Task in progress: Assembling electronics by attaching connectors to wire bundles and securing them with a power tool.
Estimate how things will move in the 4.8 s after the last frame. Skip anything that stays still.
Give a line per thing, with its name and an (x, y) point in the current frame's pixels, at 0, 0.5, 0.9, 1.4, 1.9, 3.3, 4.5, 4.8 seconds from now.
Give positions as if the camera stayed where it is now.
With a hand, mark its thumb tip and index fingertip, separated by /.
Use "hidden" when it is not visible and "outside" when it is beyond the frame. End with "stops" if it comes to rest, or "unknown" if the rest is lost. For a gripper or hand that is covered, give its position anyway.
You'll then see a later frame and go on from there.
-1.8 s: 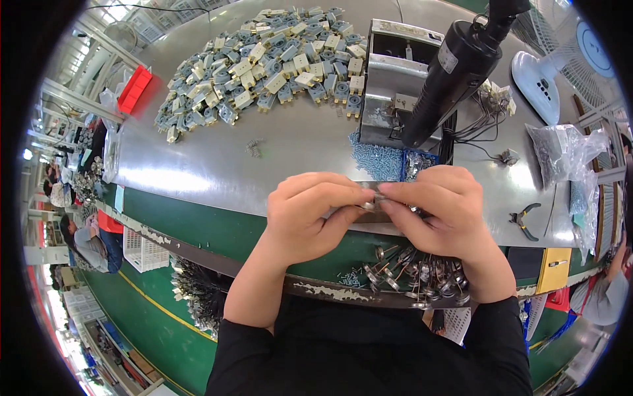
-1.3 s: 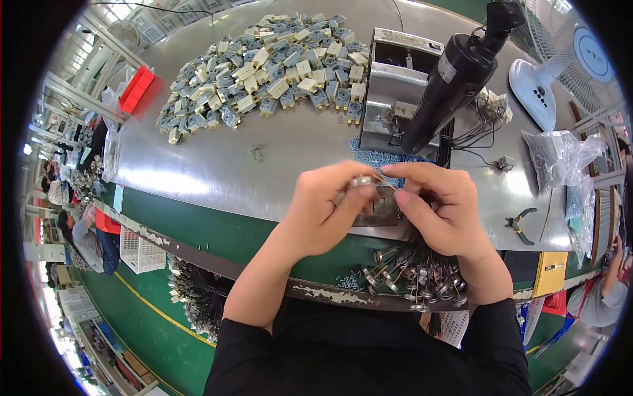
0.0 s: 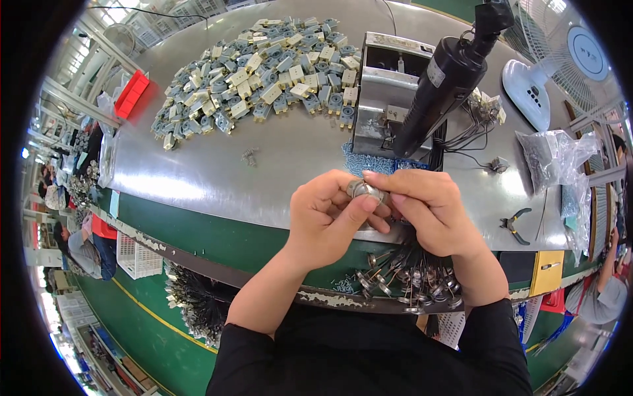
round metal sensor capsule with black wire: (364, 191) (359, 186) (369, 195) (411, 196) (407, 197) (401, 183) (432, 173) (416, 218)
cream and grey switch housing: hidden hidden hidden (201, 113) (245, 172) (351, 204) (366, 207) (365, 208)
left hand: (366, 196)/(370, 188) (366, 187)/(370, 198) (376, 204)/(373, 215) (233, 121)/(214, 121) (233, 172)/(252, 135) (356, 201)/(361, 187) (357, 218)/(365, 205) (329, 136)/(332, 124)
right hand: (396, 197)/(367, 175) (383, 207)/(360, 174) (395, 227)/(372, 179) (411, 202)/(416, 190) (411, 204)/(415, 196) (428, 182)/(419, 172) (440, 177)/(430, 166) (430, 205)/(414, 198)

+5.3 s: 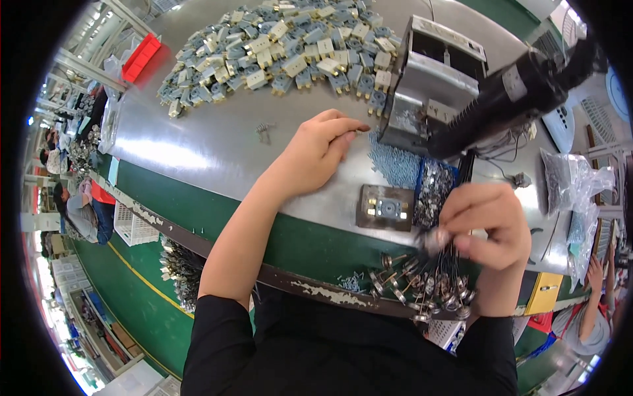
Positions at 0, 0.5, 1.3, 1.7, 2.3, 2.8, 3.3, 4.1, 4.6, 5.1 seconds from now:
round metal sensor capsule with black wire: (433, 241) (451, 183) (384, 193) (385, 197) (389, 208) stops
left hand: (350, 136)/(364, 126) (387, 213)/(392, 199) (387, 208)/(393, 175) (383, 214)/(387, 184) (390, 222)/(392, 200) stops
right hand: (455, 237)/(448, 228) (461, 192)/(451, 177) (416, 198)/(409, 184) (420, 201)/(410, 188) (422, 217)/(410, 207) (422, 210)/(411, 201) (423, 204)/(411, 197) (417, 200)/(414, 195) (416, 209)/(412, 199) (414, 200)/(408, 189)

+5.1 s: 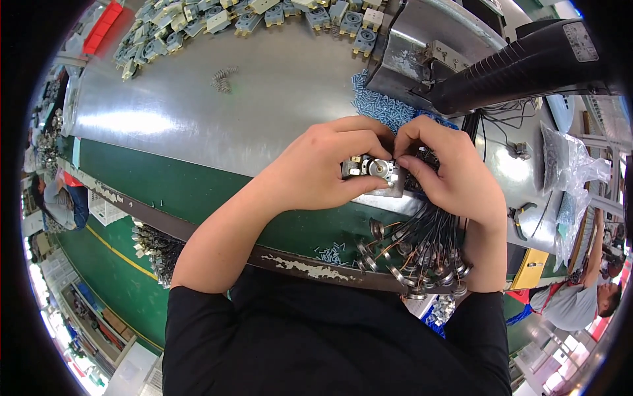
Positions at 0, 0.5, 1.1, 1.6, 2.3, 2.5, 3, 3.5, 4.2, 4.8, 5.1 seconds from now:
black electric screwdriver: (529, 67) (529, 67) (529, 67) (529, 67) (556, 45) (551, 33) (548, 33) (555, 36) (555, 39) (525, 137) (503, 152)
right hand: (408, 160)/(403, 147) (403, 156)/(401, 142) (402, 163)/(391, 133) (549, 198)/(563, 142) unknown

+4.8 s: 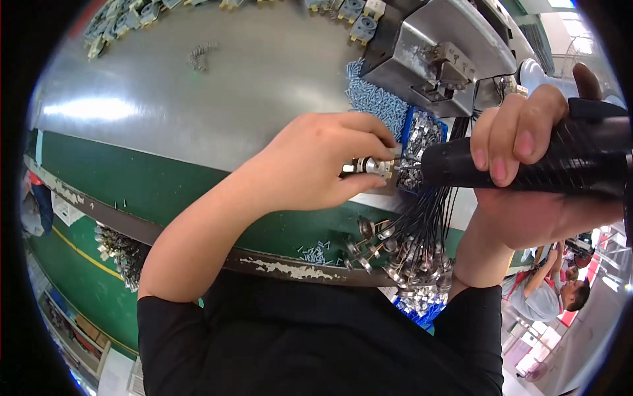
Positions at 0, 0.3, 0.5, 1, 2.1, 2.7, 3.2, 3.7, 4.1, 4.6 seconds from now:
black electric screwdriver: (539, 158) (523, 172) (516, 176) (522, 176) (483, 196) (509, 205) (579, 116) (566, 78) (568, 79) (542, 140)
right hand: (620, 265)/(567, 42) (600, 306)/(575, 61) (592, 314)/(571, 57) (598, 286)/(575, 70) (551, 343)/(547, 155) (563, 327)/(545, 147) (628, 233)/(590, 76) unknown

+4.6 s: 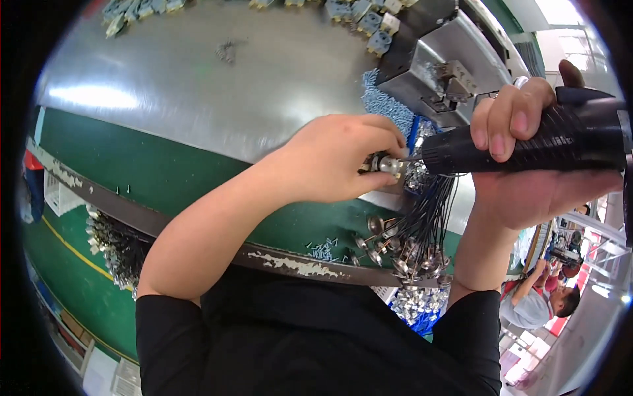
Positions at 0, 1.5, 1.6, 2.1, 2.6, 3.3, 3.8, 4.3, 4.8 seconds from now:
black electric screwdriver: (534, 141) hidden (480, 169) (519, 172) (510, 174) (508, 192) (532, 187) (507, 182) (522, 186)

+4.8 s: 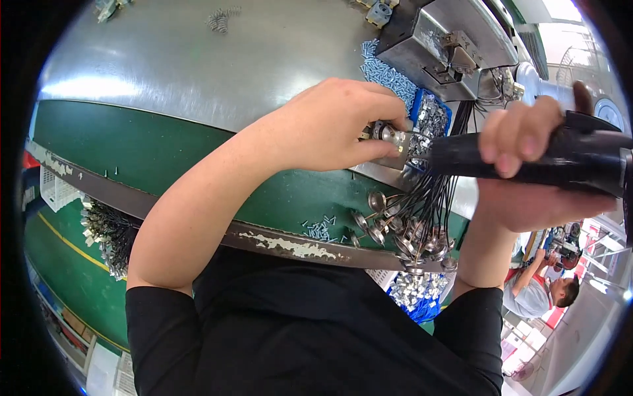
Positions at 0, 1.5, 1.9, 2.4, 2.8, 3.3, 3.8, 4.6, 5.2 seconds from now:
black electric screwdriver: (539, 158) (567, 68) (556, 110) (538, 129) (532, 143) (522, 145) (549, 112) (525, 113) (524, 87)
left hand: (388, 151)/(398, 127) (380, 159)/(393, 134) (382, 155)/(397, 131) (386, 154)/(396, 130) (386, 152)/(395, 129) (386, 151)/(394, 130) (392, 153)/(403, 128) (334, 192)/(330, 185) (332, 225)/(333, 211)

